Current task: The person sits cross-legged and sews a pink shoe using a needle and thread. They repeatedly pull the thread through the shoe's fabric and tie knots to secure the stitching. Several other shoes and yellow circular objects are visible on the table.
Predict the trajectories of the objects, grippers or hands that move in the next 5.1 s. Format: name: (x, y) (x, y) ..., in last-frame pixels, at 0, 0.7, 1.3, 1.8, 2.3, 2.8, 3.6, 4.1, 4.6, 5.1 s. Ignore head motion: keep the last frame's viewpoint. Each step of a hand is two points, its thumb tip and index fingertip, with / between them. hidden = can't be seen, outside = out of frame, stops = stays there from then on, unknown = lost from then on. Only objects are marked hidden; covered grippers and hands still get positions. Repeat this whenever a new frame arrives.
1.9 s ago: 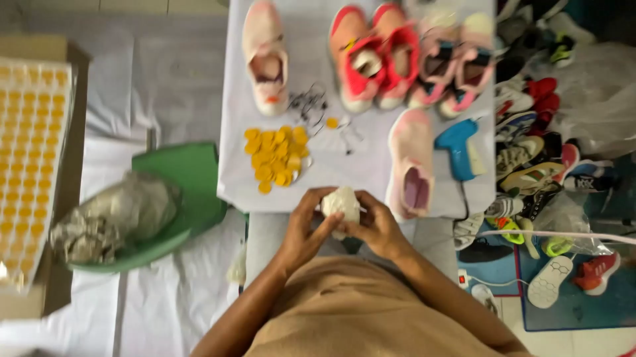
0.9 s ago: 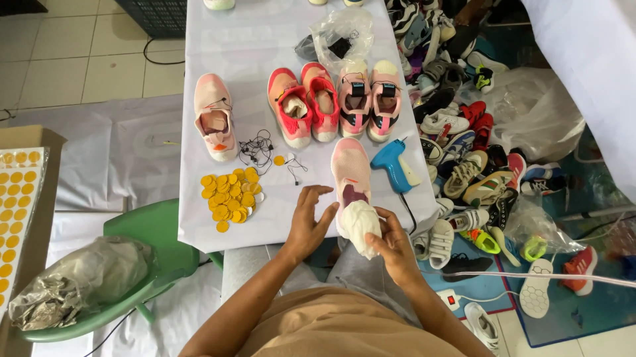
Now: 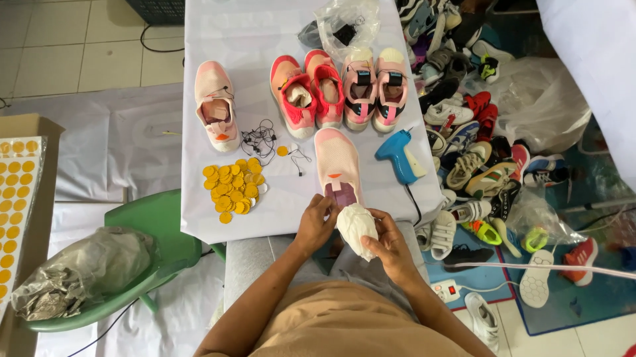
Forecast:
pale pink slip-on shoe with purple insole: (338, 171) (337, 182) (319, 179) (319, 179) (319, 179) (319, 179) (319, 179) (319, 179) (317, 189) (333, 182)
crumpled white paper wad: (357, 230) (365, 240) (355, 237) (380, 239) (347, 240) (334, 230) (335, 238) (342, 200) (357, 196) (345, 220)
left hand: (337, 210)/(333, 212) (333, 206)/(338, 193) (365, 248)/(354, 211) (392, 253)/(381, 214) (360, 253)/(348, 214) (351, 240)/(333, 202) (353, 213)/(360, 202) (290, 180)/(317, 175) (310, 207)/(302, 190) (333, 201)/(322, 191)
right hand: (365, 238)/(368, 212) (369, 252)/(373, 224) (385, 275)/(387, 239) (417, 270)/(431, 255) (419, 284)/(417, 286) (394, 276)/(392, 252) (329, 252)/(327, 259) (341, 223)/(357, 187) (355, 210)/(366, 183) (346, 233)/(342, 214)

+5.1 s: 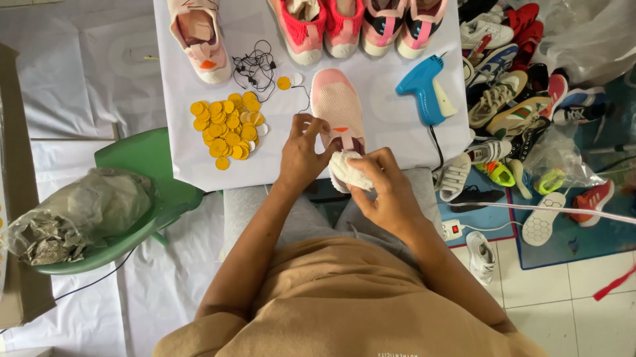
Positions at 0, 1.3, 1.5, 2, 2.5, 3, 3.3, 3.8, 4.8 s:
pale pink slip-on shoe with purple insole: (338, 121) (342, 116) (342, 114) (344, 116) (347, 119) (348, 125) stops
crumpled white paper wad: (351, 170) (346, 147) hidden hidden hidden hidden hidden hidden hidden
left hand: (337, 144)/(324, 132) (339, 131)/(333, 126) (342, 135)/(338, 121) (339, 139)/(337, 109) (341, 145)/(333, 111) (341, 151)/(334, 117) stops
right hand: (352, 184)/(348, 163) (327, 189)/(338, 167) (328, 188)/(342, 160) (316, 187)/(337, 146) (318, 189)/(338, 148) (321, 189)/(342, 158) (321, 192)/(344, 164) (322, 188)/(344, 165) (327, 180)/(344, 159)

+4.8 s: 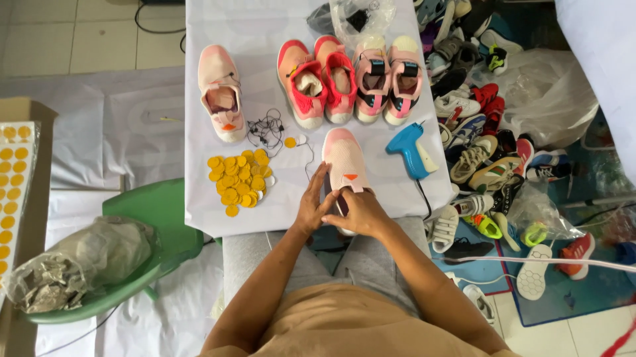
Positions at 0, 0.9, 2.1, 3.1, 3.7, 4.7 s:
pale pink slip-on shoe with purple insole: (345, 171) (345, 170) (357, 170) stops
thin black tag string: (310, 160) (310, 160) (310, 160) (313, 182) (305, 184) (359, 196)
left hand: (338, 192)/(330, 164) (337, 190)/(328, 164) (307, 173)/(303, 175) (306, 180)/(308, 173) (300, 173)/(301, 167) (349, 215)/(346, 209)
right hand: (326, 220)/(341, 202) (326, 217)/(340, 200) (335, 207)/(351, 191) (333, 208)/(350, 194) (334, 212)/(345, 183) (368, 181)/(359, 179)

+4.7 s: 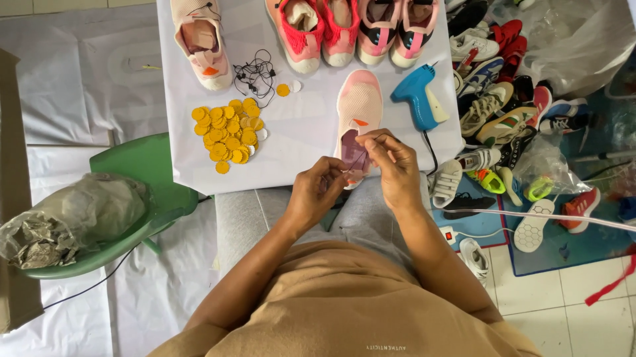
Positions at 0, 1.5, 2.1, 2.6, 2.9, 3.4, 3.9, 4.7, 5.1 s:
thin black tag string: (353, 167) (301, 155) (308, 158) (309, 158) (308, 164) (309, 162) (313, 165) (311, 168) (329, 177)
round yellow and white tag: (296, 86) (296, 86) (300, 108) (303, 125) (309, 151) (312, 158) (315, 159) (310, 157) (321, 123)
left hand: (346, 178)/(343, 172) (307, 157)/(305, 149) (297, 101)/(298, 90) (307, 128)/(305, 124) (312, 158)/(307, 148) (315, 161)/(318, 152) (314, 160)/(315, 152) (306, 152)/(305, 150) (322, 123)/(319, 118)
right hand: (368, 141)/(358, 139) (321, 148)/(311, 142) (319, 156)/(316, 157) (318, 156)/(314, 152) (318, 157)/(316, 154) (318, 157)/(316, 157) (320, 159)/(317, 156) (316, 158)/(314, 159) (343, 140)/(337, 138)

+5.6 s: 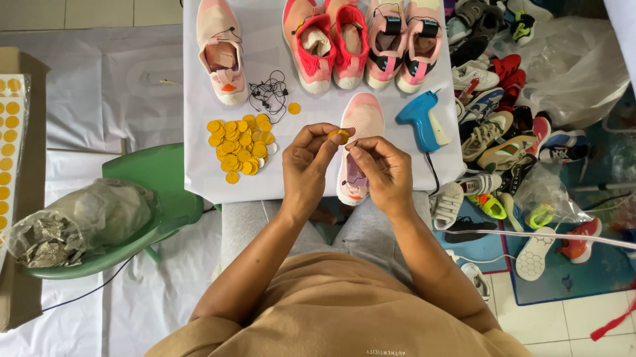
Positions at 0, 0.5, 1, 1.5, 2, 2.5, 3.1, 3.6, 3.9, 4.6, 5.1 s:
round yellow and white tag: (341, 136) (349, 141) (350, 144) (353, 146) (351, 149) (353, 160) (353, 164) stops
left hand: (341, 136)/(341, 129) (345, 142)/(350, 137) (346, 147)/(352, 141) (347, 152)/(352, 148) (348, 150)/(351, 150) (346, 163)/(349, 157) (346, 167)/(349, 162) (346, 169)/(350, 165) (345, 168)/(348, 165) (348, 174)/(352, 173) (349, 174)/(353, 169)
right hand: (354, 151)/(348, 150) (353, 150)/(346, 157) (353, 152)/(347, 162) (354, 158)/(350, 166) (355, 158)/(350, 167) (355, 163)/(352, 174) (354, 170)/(355, 178) (352, 172)/(355, 180) (353, 171)/(354, 183) (351, 175)/(354, 169) (348, 173)/(352, 164)

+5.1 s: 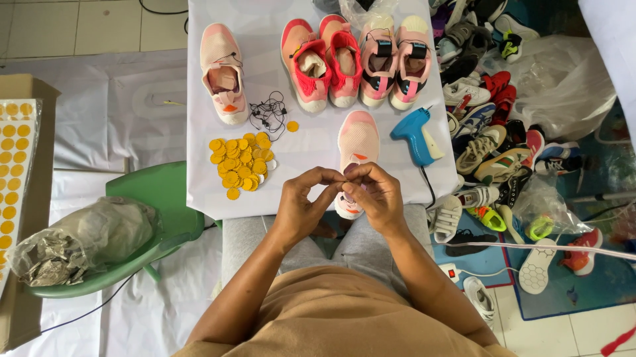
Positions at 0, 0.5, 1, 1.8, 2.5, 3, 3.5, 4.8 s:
round yellow and white tag: (345, 182) (343, 183) (341, 183) (341, 187) (337, 187) (338, 192) (338, 193) hidden

